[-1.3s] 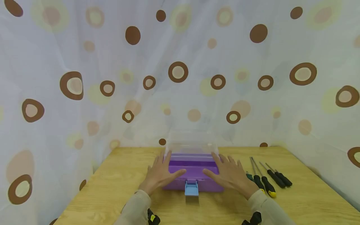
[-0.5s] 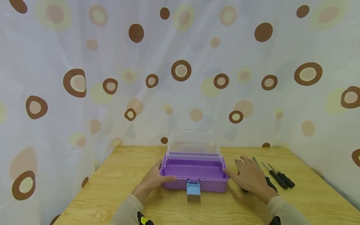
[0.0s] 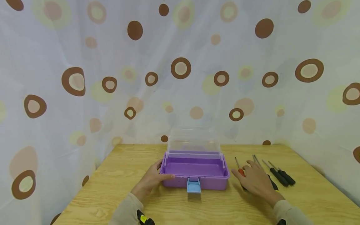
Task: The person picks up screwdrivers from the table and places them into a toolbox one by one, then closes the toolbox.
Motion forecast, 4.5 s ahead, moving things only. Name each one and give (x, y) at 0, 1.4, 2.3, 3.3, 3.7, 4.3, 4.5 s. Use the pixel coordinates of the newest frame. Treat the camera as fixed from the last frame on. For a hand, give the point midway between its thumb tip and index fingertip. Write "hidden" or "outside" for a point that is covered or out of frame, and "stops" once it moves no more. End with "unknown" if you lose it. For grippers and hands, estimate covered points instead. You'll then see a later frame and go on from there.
red-handled screwdriver: (241, 171) (243, 169) (248, 158) (231, 152) (221, 154) (208, 160) (205, 162)
right hand: (239, 167) (247, 176) (252, 162) (240, 155) (231, 152) (218, 159) (215, 162)

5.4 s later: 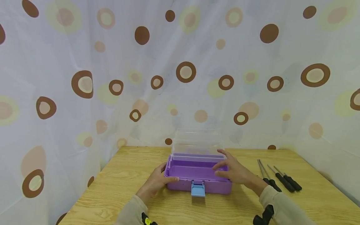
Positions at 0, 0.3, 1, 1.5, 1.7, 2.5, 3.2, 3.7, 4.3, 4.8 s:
right hand: (217, 169) (219, 166) (229, 166) (235, 165) (237, 166) (245, 166) (254, 178) (257, 182) stops

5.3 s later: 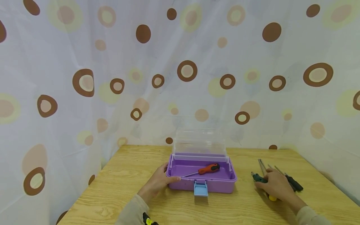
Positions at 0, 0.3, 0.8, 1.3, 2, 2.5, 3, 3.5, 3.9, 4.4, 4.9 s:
stubby dark green screwdriver: (258, 178) (257, 176) (256, 171) (251, 166) (242, 163) (231, 165) (222, 167) (219, 172) (222, 174) (220, 177) (220, 177)
right hand: (259, 181) (259, 176) (260, 169) (256, 164) (247, 162) (235, 165) (227, 165) (223, 170) (222, 172) (229, 168) (232, 167)

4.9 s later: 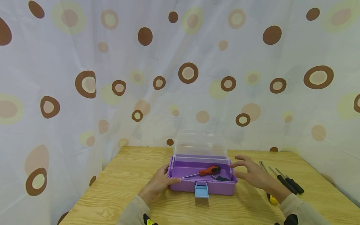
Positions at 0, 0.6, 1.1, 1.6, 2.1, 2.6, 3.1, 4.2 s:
right hand: (233, 168) (236, 167) (241, 166) (249, 168) (256, 172) (262, 175) (265, 179) (268, 189)

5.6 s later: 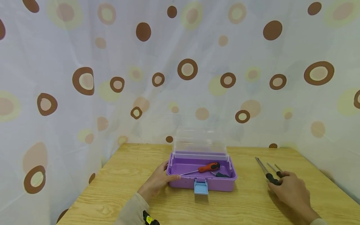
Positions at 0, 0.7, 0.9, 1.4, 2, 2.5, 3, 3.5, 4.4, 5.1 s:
long black and yellow screwdriver: (270, 178) (271, 174) (272, 173) (273, 171) (274, 169) (275, 167) (277, 166) (277, 162) (268, 161) (260, 159)
right hand: (272, 183) (275, 177) (276, 176) (277, 174) (279, 173) (281, 172) (283, 171) (284, 169) (278, 166) (270, 164)

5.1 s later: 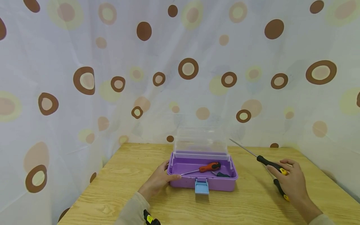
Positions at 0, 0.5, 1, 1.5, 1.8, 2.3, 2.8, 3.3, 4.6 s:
long black and yellow screwdriver: (261, 159) (261, 156) (256, 154) (246, 154) (238, 155) (225, 158) (217, 162) (214, 168) hidden
right hand: (271, 163) (270, 160) (266, 157) (256, 157) (248, 155) (237, 155) (228, 157) (223, 159) (226, 156)

